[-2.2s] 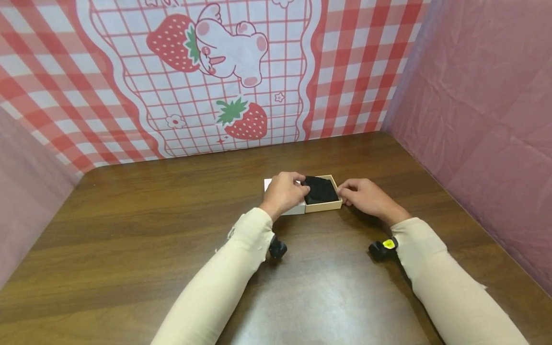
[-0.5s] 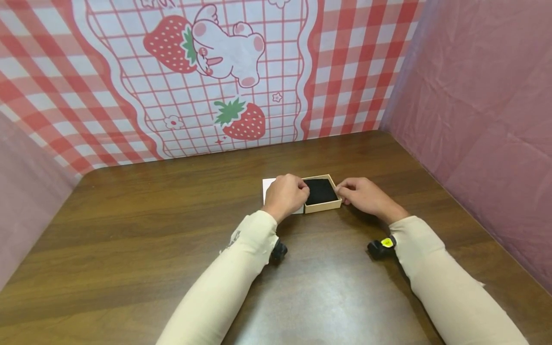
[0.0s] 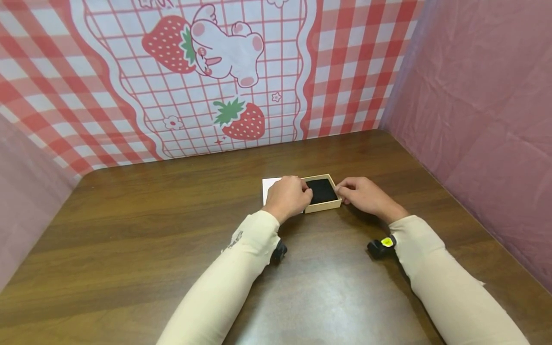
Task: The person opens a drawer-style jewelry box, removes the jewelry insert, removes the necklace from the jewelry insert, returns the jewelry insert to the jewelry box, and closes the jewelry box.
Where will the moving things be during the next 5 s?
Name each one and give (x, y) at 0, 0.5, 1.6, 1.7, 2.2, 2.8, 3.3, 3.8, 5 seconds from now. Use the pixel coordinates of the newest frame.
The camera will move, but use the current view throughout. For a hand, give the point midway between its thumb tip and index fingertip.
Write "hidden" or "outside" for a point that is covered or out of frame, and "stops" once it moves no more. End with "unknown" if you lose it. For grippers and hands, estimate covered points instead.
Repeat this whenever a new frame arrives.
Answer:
left hand: (313, 194) (314, 192) (314, 192) (315, 192) (317, 192) (315, 188) (309, 184) (294, 182) (254, 182)
right hand: (341, 192) (341, 192) (340, 192) (341, 192) (341, 192) (341, 192) (340, 193) (341, 194) (345, 180)

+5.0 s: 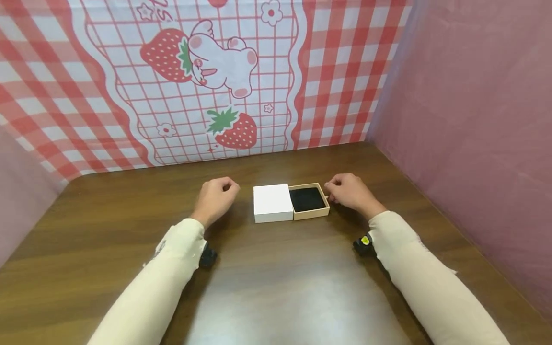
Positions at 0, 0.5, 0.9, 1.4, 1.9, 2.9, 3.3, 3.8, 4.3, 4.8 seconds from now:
left hand: (246, 188) (237, 188) (236, 170) (236, 158) (235, 159) (251, 183) (263, 191) (268, 199) stops
right hand: (333, 187) (331, 175) (321, 158) (314, 148) (314, 144) (313, 164) (313, 174) (313, 183) stops

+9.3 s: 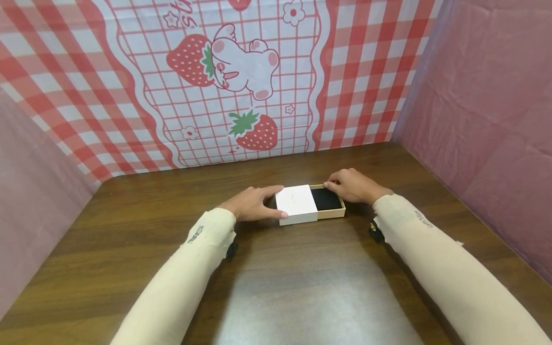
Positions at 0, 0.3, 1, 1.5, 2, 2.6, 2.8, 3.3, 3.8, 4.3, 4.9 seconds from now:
right hand: (330, 186) (329, 185) (326, 186) (325, 187) (324, 187) (321, 187) (321, 188) (318, 187) stops

